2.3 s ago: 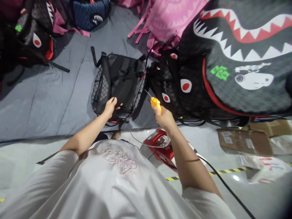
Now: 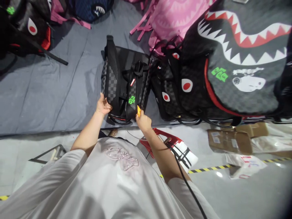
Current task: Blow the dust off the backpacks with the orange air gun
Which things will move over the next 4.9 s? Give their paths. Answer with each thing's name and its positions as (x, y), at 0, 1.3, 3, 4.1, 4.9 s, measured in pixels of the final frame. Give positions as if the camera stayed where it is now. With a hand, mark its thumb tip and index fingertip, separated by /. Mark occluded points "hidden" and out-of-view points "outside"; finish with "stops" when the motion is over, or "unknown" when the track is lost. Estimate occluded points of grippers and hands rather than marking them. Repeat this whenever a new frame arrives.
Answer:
orange air gun: (139, 111) (138, 108) (130, 130) hidden (131, 91)
black checkered shark backpack: (126, 84) (130, 80) (106, 81) (113, 95) (108, 85)
left hand: (101, 92)/(109, 95) (96, 93)/(110, 96) (124, 125)/(125, 125) (121, 88)/(121, 91) (113, 78)/(112, 83)
right hand: (136, 115)/(141, 113) (137, 114)/(140, 112) (130, 136)/(130, 133) (109, 109)/(113, 113) (132, 95)/(136, 98)

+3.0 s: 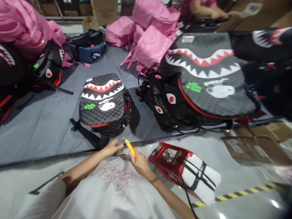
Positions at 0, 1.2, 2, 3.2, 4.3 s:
orange air gun: (130, 147) hidden (126, 110) (125, 122) hidden
black checkered shark backpack: (104, 105) (109, 115) (104, 108) (110, 107) hidden
left hand: (123, 142)/(125, 141) (115, 110)/(116, 111) (108, 103)/(108, 106) (109, 102)/(108, 105) unknown
right hand: (131, 153)/(131, 150) (109, 128)/(113, 131) (127, 113)/(131, 115) (124, 124)/(128, 125) unknown

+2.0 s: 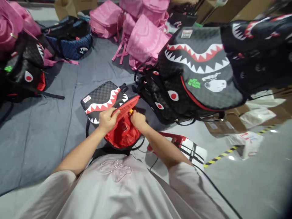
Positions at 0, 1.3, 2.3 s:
orange air gun: (131, 112) (130, 124) hidden
black checkered shark backpack: (112, 114) (117, 113) hidden
right hand: (133, 115)/(137, 116) (130, 126)/(134, 125) unknown

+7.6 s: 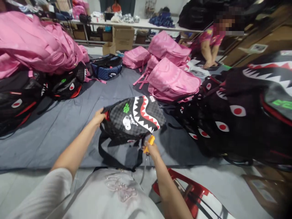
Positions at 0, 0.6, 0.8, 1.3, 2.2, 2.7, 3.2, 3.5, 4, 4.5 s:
orange air gun: (150, 142) (171, 141) (142, 135) (128, 114) (136, 124) (157, 138) (149, 151) (148, 140) (151, 139) (143, 164)
black checkered shark backpack: (132, 125) (124, 127) (121, 128) (121, 129) (122, 125) (121, 124) (123, 123) stops
right hand: (145, 141)/(145, 142) (172, 141)/(165, 143) (142, 138)/(141, 143) (127, 118)/(131, 120) (136, 123)/(140, 125) (157, 140)/(162, 146) (151, 147)/(154, 152) (146, 141)/(148, 145) (151, 139)/(155, 143) (144, 166)/(146, 170)

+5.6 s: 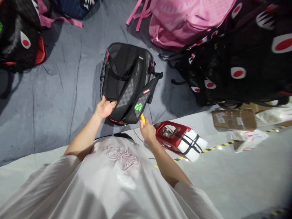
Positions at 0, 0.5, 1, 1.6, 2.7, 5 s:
orange air gun: (143, 119) (135, 140) (131, 135) (142, 136) (149, 130) hidden
black checkered shark backpack: (127, 82) (128, 82) (126, 82) (130, 85) (125, 86) (121, 85)
left hand: (103, 93)/(117, 96) (111, 93)/(122, 98) (125, 115)/(131, 105) (132, 129)/(132, 129) (119, 115)/(124, 108) (135, 78)/(129, 86)
right hand: (140, 119)/(142, 118) (135, 146)/(136, 145) (132, 137)/(133, 137) (141, 140)/(140, 137) (149, 133)/(149, 134) (145, 95)/(148, 96)

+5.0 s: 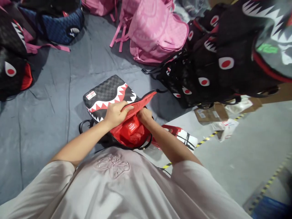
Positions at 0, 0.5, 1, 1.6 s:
orange air gun: hidden (139, 130) (125, 126) (131, 123)
black checkered shark backpack: (118, 111) (116, 112) (132, 114) (134, 111)
left hand: (130, 105)/(125, 109) (119, 97)/(116, 102) (125, 100)/(120, 103) (140, 96)/(132, 96)
right hand: (138, 110)/(141, 110) (138, 135)/(142, 134) (130, 125)/(133, 121) (131, 127)/(133, 122)

